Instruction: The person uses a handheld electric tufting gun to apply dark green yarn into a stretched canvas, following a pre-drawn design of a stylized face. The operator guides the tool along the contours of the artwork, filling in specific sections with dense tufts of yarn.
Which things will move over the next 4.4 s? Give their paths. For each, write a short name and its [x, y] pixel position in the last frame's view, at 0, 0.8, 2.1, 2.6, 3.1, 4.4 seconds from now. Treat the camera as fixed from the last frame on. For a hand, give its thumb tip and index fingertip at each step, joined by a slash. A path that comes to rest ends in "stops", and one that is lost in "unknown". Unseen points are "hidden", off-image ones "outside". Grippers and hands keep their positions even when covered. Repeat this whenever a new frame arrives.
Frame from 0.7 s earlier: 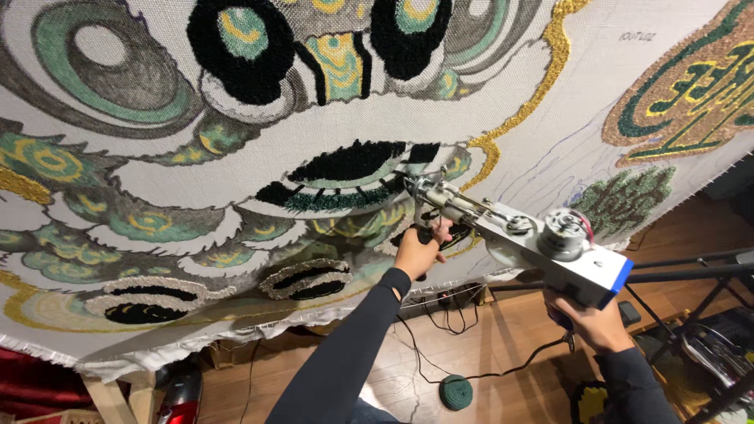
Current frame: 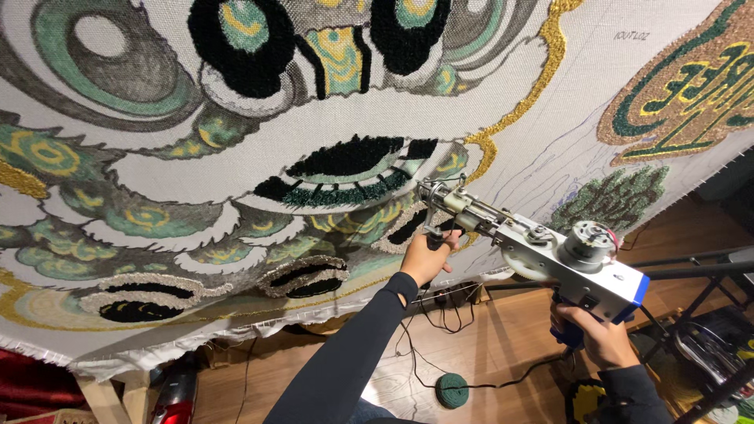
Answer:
silver and blue tufting gun: [549, 256] [526, 241] [458, 226] [457, 222] [536, 249] [576, 271]
left hand: [453, 239]/[462, 233] [439, 230]/[435, 243] [394, 194]/[383, 204] [391, 192]/[387, 200] [448, 227]/[454, 230] [392, 177]/[402, 144]
right hand: [566, 311]/[561, 306] [540, 295]/[540, 291] [478, 275]/[485, 246] [478, 275]/[482, 243] [562, 304]/[566, 282] [588, 326]/[569, 304]

